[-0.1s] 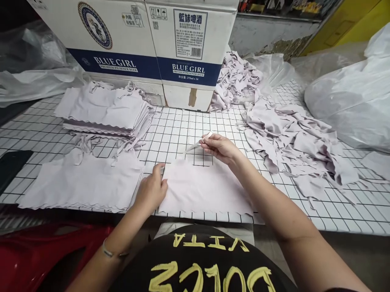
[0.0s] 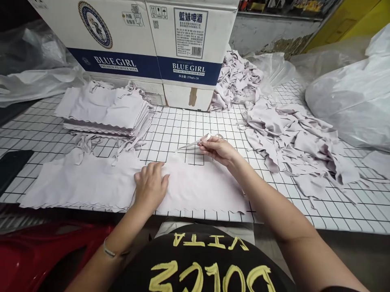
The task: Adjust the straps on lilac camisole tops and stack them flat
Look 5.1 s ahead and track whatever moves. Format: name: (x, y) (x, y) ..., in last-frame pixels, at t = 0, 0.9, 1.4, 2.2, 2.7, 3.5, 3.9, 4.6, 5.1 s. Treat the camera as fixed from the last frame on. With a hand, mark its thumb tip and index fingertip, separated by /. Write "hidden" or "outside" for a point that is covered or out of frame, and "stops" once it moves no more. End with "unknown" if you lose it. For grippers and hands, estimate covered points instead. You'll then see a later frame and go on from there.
lilac camisole top: (204, 187) (196, 189) (195, 189) (196, 190) (195, 189) (198, 192) (200, 190) (208, 192) (202, 191)
left hand: (168, 174)/(168, 166) (187, 177)/(185, 177) (187, 177)/(185, 179) (187, 177)/(184, 179) (187, 175)/(183, 177) (224, 158)/(220, 157) (226, 133)/(228, 130) (234, 152)/(257, 146) (228, 151)/(241, 135)
right hand: (200, 142)/(203, 141) (189, 171)/(192, 167) (188, 174)/(192, 172) (189, 173)/(192, 173) (178, 169)/(187, 168) (210, 212)/(206, 187) (212, 214)/(207, 189) (248, 161)/(236, 157) (241, 164)/(227, 169)

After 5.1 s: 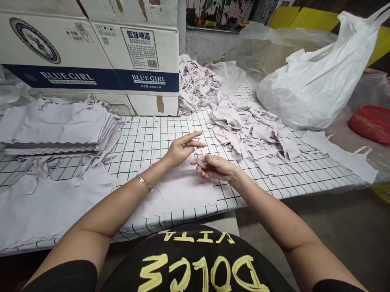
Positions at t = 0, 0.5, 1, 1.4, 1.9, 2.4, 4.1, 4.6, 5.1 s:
lilac camisole top: (174, 190) (173, 188) (170, 189) (170, 189) (170, 190) (170, 189) outside (25, 216) (31, 215)
left hand: (193, 149)/(201, 133) (186, 159)/(186, 157) (188, 178)/(187, 179) (190, 179)/(187, 181) (190, 179)/(186, 181) (189, 179)/(183, 183) outside outside (9, 113)/(13, 104)
right hand: (203, 158)/(195, 165) (199, 164)/(201, 163) (191, 169)/(193, 168) (191, 175)/(192, 175) (192, 175)/(193, 176) (189, 176)/(192, 178) (94, 167)/(90, 168) (97, 210)/(98, 207) (179, 163)/(176, 158)

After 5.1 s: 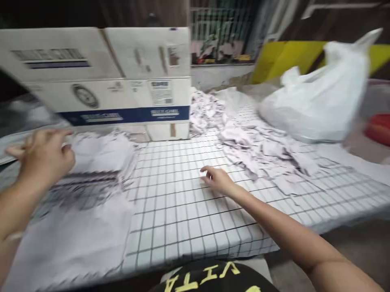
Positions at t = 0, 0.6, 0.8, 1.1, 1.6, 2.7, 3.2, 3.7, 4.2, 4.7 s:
lilac camisole top: hidden (256, 134) (266, 126) (250, 159) (230, 183) (222, 152) (213, 194) (211, 195) (218, 187) (220, 223)
left hand: (92, 143)/(94, 135) (247, 145)/(248, 142) (274, 139)/(270, 135) (238, 143)/(233, 145) (226, 177)/(224, 176) (178, 149)/(179, 143) (197, 171)/(192, 158) (189, 168)/(188, 164) (194, 171)/(185, 174) (181, 229)/(182, 240)
right hand: (207, 182)/(203, 177) (264, 130)/(265, 127) (272, 114)/(270, 111) (270, 131)/(269, 126) (229, 179)/(229, 165) (265, 153)/(265, 146) (242, 193)/(243, 184) (246, 199)/(251, 193) (260, 180)/(259, 181) (259, 234)/(247, 224)

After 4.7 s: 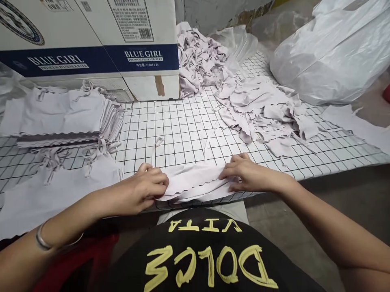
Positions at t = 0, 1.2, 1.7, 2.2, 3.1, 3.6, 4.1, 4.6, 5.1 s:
lilac camisole top: (194, 182) (189, 57) (163, 80) (200, 148) (207, 144) (191, 56) (201, 165) (196, 166) (197, 166)
left hand: (152, 193)/(153, 202) (117, 31)/(114, 40) outside (210, 170)/(211, 174) (169, 139)/(171, 136) (129, 48)/(119, 62) (163, 188)/(164, 184) (175, 163)/(171, 162) (170, 127)/(165, 129)
right hand: (229, 187)/(220, 181) (238, 65)/(249, 68) (149, 144)/(142, 127) (212, 179)/(213, 178) (248, 126)/(251, 128) (250, 63)/(258, 59) (242, 176)/(246, 177) (196, 165)/(191, 156) (175, 135)/(180, 135)

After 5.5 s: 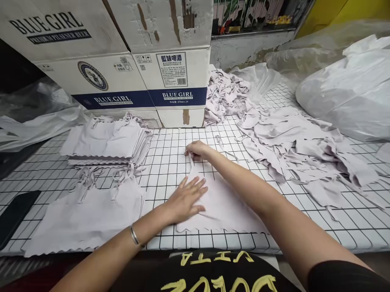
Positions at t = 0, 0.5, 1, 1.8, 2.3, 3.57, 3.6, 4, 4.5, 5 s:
left hand: (203, 200)/(206, 186) (186, 164)/(202, 173) (199, 165)/(205, 163) (200, 165)/(199, 171) (205, 197)/(202, 196) (202, 197)/(199, 197) (202, 197)/(199, 197) (202, 197)/(198, 199) (202, 198)/(199, 200) (187, 239)/(194, 221)
right hand: (187, 150)/(188, 149) (197, 171)/(199, 171) (200, 205)/(197, 203) (205, 187)/(209, 187) (212, 182)/(214, 177) (198, 195)/(203, 186) (198, 196)/(203, 186) (197, 197)/(204, 189) (203, 197)/(205, 192) (195, 161)/(198, 162)

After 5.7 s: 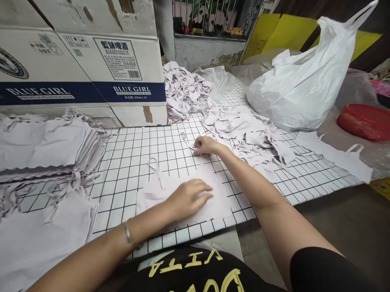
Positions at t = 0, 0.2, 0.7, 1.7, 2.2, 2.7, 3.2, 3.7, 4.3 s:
left hand: (208, 192)/(213, 190) (195, 152)/(200, 144) (193, 150)/(186, 152) (212, 154)/(214, 157) (202, 164)/(200, 159) (196, 188)/(195, 187) (198, 185)/(196, 189) (196, 185)/(196, 190) (199, 186)/(198, 187)
right hand: (195, 153)/(198, 146) (195, 149)/(198, 148) (200, 144)/(199, 153) (219, 176)/(213, 178) (218, 177)/(216, 178) (206, 170)/(206, 169) (197, 180)/(199, 181) (196, 182)/(198, 184) (198, 179)/(203, 179)

